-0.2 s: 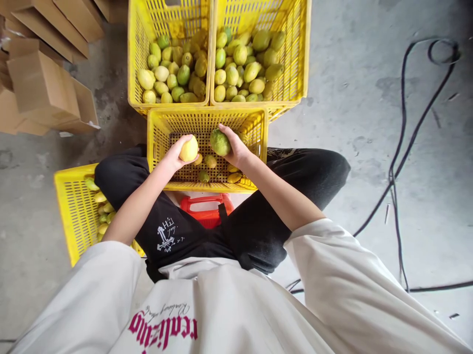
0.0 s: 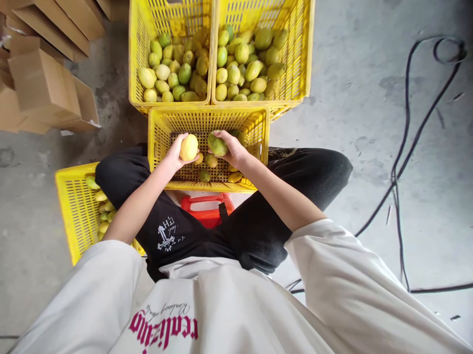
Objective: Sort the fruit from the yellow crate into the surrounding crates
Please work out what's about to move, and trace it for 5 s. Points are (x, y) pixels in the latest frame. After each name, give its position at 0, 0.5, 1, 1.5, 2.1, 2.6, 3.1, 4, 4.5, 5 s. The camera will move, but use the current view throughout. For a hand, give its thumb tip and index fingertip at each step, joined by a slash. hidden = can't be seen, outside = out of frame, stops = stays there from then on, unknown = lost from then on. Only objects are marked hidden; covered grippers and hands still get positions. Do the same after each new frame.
pale yellow lemon: (188, 148) (186, 147) (191, 149) (190, 147) (189, 142) (193, 155) (176, 82) hidden hidden hidden
large green lemon: (217, 145) (220, 146) (218, 144) (221, 144) (224, 138) (224, 149) (259, 64) (220, 96) stops
left hand: (189, 119)/(191, 134) (183, 117)/(190, 134) (193, 128)/(190, 137) (189, 122)/(195, 139) (187, 126)/(189, 132) (190, 140)/(193, 144) (156, 95)/(167, 91) (199, 196)/(193, 191) (204, 202)/(205, 199) (204, 205)/(205, 200)
right hand: (207, 123)/(212, 132) (211, 125)/(215, 133) (206, 125)/(214, 132) (213, 121)/(212, 132) (225, 117)/(214, 128) (220, 130)/(220, 139) (256, 83)/(242, 91) (230, 159)/(239, 156) (229, 144)/(233, 142) (220, 123)/(222, 134)

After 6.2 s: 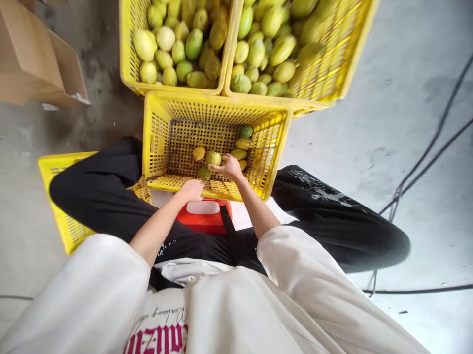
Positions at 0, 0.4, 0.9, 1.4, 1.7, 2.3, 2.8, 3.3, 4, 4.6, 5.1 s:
round yellow lemon: (214, 158) (208, 170) (194, 188) (192, 185) (188, 186) (188, 185) (201, 180) (200, 178) (192, 177) (187, 180) (190, 175)
oblong yellow-green lemon: (225, 161) (223, 176) (222, 193) (238, 184) (225, 179) (231, 182) (214, 183) (220, 182) (228, 180) stops
left hand: (203, 200)/(206, 191) (208, 179)/(203, 154) (191, 174)/(193, 176) (189, 168)/(193, 176) (182, 162)/(190, 176) (179, 160)/(186, 178) (193, 159)/(200, 170) (204, 174)/(205, 163) (196, 164)/(189, 167) (179, 156)/(185, 171) (180, 163)/(187, 164)
right hand: (204, 164)/(218, 166) (189, 186)/(203, 156) (209, 195)/(220, 172) (241, 170)/(239, 169) (232, 166)/(229, 167) (237, 163)/(232, 173) (217, 178)/(215, 171) unknown

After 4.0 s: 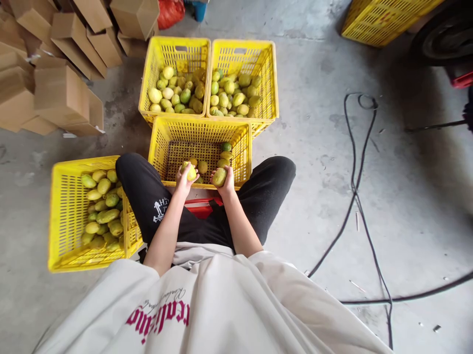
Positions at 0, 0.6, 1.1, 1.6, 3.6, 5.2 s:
left hand: (193, 161)/(188, 164) (179, 155)/(184, 167) (180, 162)/(185, 163) (189, 162)/(193, 163) (187, 165)/(189, 168) (187, 169)/(190, 170)

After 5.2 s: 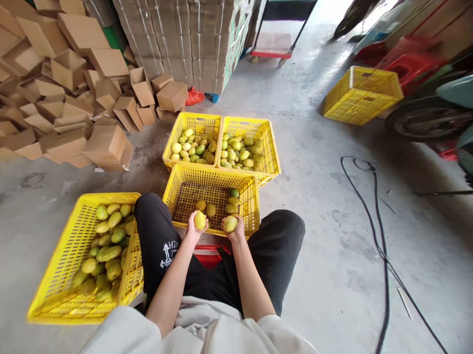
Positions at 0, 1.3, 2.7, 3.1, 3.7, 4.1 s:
oblong yellow-green lemon: (230, 224) (229, 224) hidden (229, 222) (226, 220) (221, 217)

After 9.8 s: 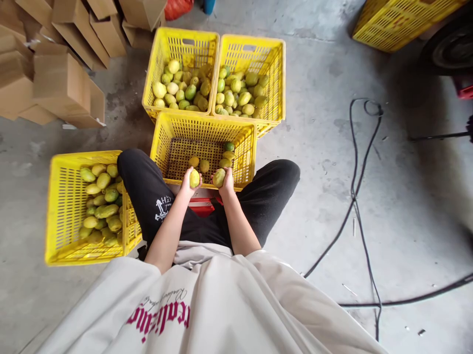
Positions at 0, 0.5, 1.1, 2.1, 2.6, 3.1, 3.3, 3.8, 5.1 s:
right hand: (222, 167)/(219, 168) (225, 167)/(221, 169) (223, 170)/(219, 169) (225, 166)/(219, 168) (228, 168)/(222, 168) (227, 162)/(221, 167) (223, 162)/(219, 164) (221, 164)/(217, 166) (231, 158)/(219, 165)

